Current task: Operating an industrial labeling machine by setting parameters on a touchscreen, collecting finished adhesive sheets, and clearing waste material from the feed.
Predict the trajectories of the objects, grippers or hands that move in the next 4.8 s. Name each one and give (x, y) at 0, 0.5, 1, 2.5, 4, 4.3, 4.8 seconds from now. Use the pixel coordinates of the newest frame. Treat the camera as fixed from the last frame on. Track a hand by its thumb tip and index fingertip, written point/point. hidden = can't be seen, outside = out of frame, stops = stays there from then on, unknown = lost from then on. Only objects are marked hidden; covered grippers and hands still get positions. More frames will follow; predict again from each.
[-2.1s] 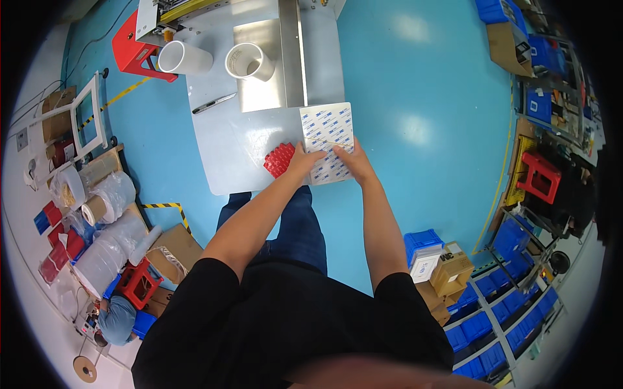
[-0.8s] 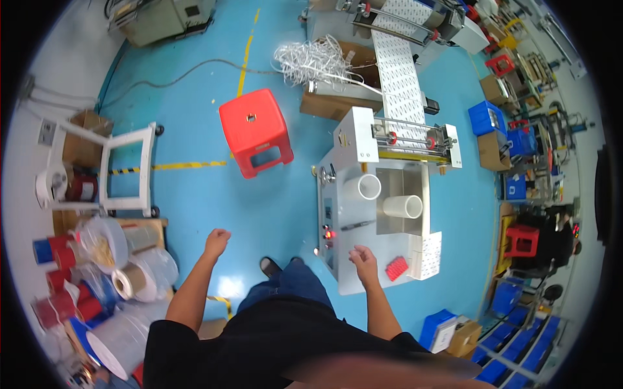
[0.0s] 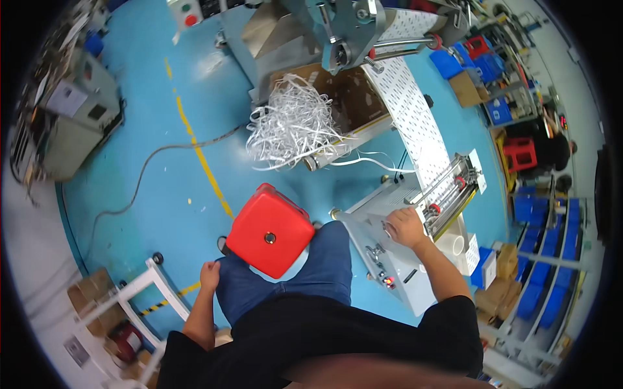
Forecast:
red plastic stool: (271, 231) (271, 231) (269, 201) (305, 162) (343, 122) stops
tangled pile of white waste strips: (292, 122) (292, 122) (292, 122) (328, 100) stops
long white waste trim strips: (365, 161) (365, 161) (365, 161) (365, 161) (365, 161) (382, 132) (375, 116)
left hand: (218, 265)/(216, 267) (227, 168)/(223, 172) (255, 155)/(254, 154) (344, 66)/(343, 63) (347, 89)/(348, 84) (396, 97)/(393, 102) (386, 85)/(384, 89)
right hand: (393, 224)/(392, 220) (409, 193)/(413, 194) (330, 231)/(329, 229) (357, 195)/(351, 193) (375, 166)/(376, 166) (395, 141)/(395, 137) (403, 128)/(403, 120)

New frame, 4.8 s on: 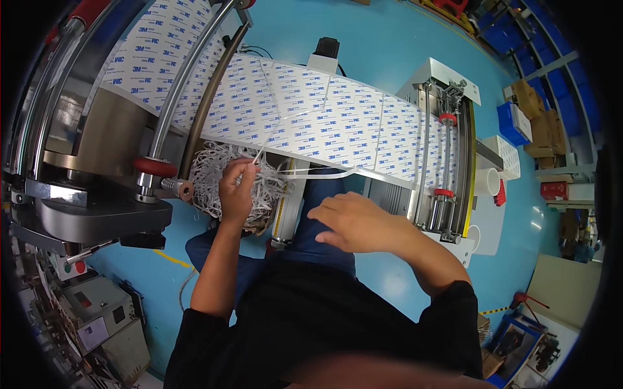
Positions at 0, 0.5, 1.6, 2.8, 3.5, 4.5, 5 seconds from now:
long white waste trim strips: (292, 173) (290, 196) (306, 203) (318, 188) (301, 204) (305, 194) (304, 180)
single white 3M adhesive sheet: hidden hidden hidden (482, 176) hidden (519, 172) (521, 172)
left hand: (251, 167)/(256, 170) (213, 200)/(218, 204) (258, 159)/(268, 169) (222, 195)/(229, 201) (212, 214)/(213, 223) (191, 229)/(199, 231) (183, 238)/(192, 236)
right hand: (325, 237)/(317, 215) (331, 237)/(326, 220) (330, 246)/(325, 228) (494, 163)/(490, 165) (479, 170)/(470, 174) (521, 207)/(526, 196) (519, 207)/(523, 194)

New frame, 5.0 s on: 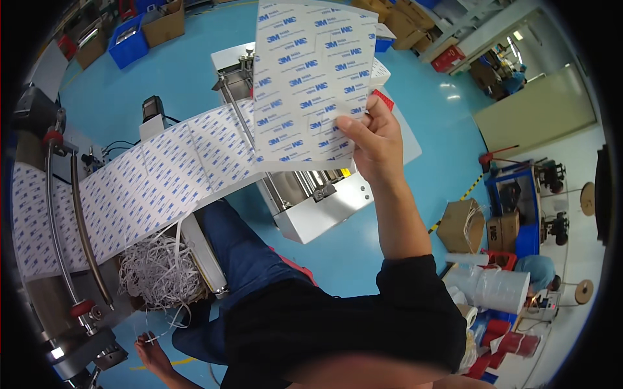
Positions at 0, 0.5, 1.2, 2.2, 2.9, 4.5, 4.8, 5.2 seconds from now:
long white waste trim strips: (178, 243) (182, 238) (188, 250) (172, 276) (182, 294) (166, 287) (184, 286) (190, 269)
single white 3M adhesive sheet: (313, 83) (343, 81) hidden hidden hidden hidden hidden hidden
left hand: (137, 348)/(141, 342) (141, 347)/(143, 345) (132, 359)/(134, 356) (138, 358)/(145, 359) (129, 281)/(126, 274) (141, 270)/(147, 268) (145, 282)/(152, 289) (141, 300)/(148, 303)
right hand: (344, 121)/(344, 101) (370, 100)/(369, 88) (352, 125)/(355, 117) (150, 268)/(143, 260) (152, 301)/(145, 300) (157, 273)/(157, 268) (168, 222)/(167, 207) (153, 302)/(151, 293)

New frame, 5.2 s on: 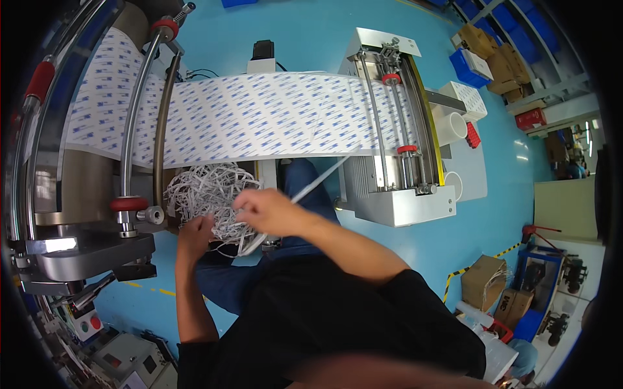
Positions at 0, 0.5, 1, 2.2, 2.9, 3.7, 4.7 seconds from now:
long white waste trim strips: (292, 201) (292, 214) (270, 211) (271, 183) (235, 222) (262, 212) (282, 186)
left hand: (212, 216)/(214, 222) (281, 248)/(285, 252) (253, 244)/(253, 246) (194, 214)/(201, 220) (190, 243)/(190, 248) (198, 212)/(196, 208) (241, 152)/(246, 163)
right hand: (243, 218)/(242, 209) (284, 277)/(270, 263) (312, 135)/(316, 133) (232, 259)/(231, 249) (291, 205)/(278, 188) (212, 234)/(208, 237) (241, 210)/(236, 206)

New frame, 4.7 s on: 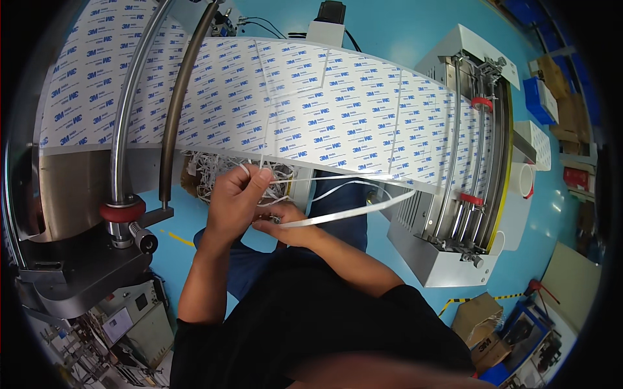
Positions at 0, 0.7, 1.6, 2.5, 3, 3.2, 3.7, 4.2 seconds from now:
tangled pile of white waste strips: (226, 175) (226, 175) (226, 175) (226, 175) (226, 175) (226, 175) (231, 179) (240, 178)
long white waste trim strips: (311, 221) (306, 215) (283, 255) (278, 227) (258, 215) (281, 196) (266, 203) (265, 215)
left hand: (267, 171)/(271, 183) (207, 212)/(207, 225) (184, 230)/(190, 234) (174, 254)/(180, 257) (197, 199)/(198, 187) (212, 183)/(213, 174) (207, 189)/(209, 172) (222, 218)/(223, 188)
right hand: (255, 229)/(251, 219) (239, 263)/(226, 246) (336, 256)/(325, 209) (274, 216)/(265, 184) (257, 199)/(247, 201) (261, 199)/(250, 202) (213, 222)/(209, 220) (203, 237)/(199, 231)

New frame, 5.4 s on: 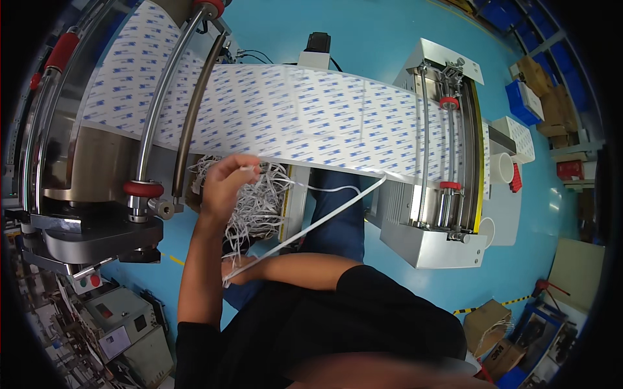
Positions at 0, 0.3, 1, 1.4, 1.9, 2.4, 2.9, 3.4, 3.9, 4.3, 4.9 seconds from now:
long white waste trim strips: (282, 245) (272, 238) (258, 223) (264, 200) (248, 207) (250, 208) (246, 207) (249, 208) (247, 208) (252, 203) (255, 203)
left hand: (236, 177)/(243, 168) (242, 229)/(247, 214) (205, 203)/(205, 202) (210, 215)/(208, 213) (183, 245)/(182, 243) (181, 249)/(183, 238) (171, 249)/(174, 244) (162, 258)/(166, 254) (164, 253)/(166, 249) (161, 250)/(163, 245) (151, 253)/(153, 253)
right hand: (223, 282)/(225, 279) (231, 287)/(227, 285) (258, 243)/(237, 217) (282, 201)/(279, 198) (272, 200)/(268, 184) (270, 179)/(279, 163) (261, 194)/(261, 184) (264, 186)/(263, 184) (285, 195)/(279, 176) (300, 186)/(290, 167) (293, 210)/(285, 201)

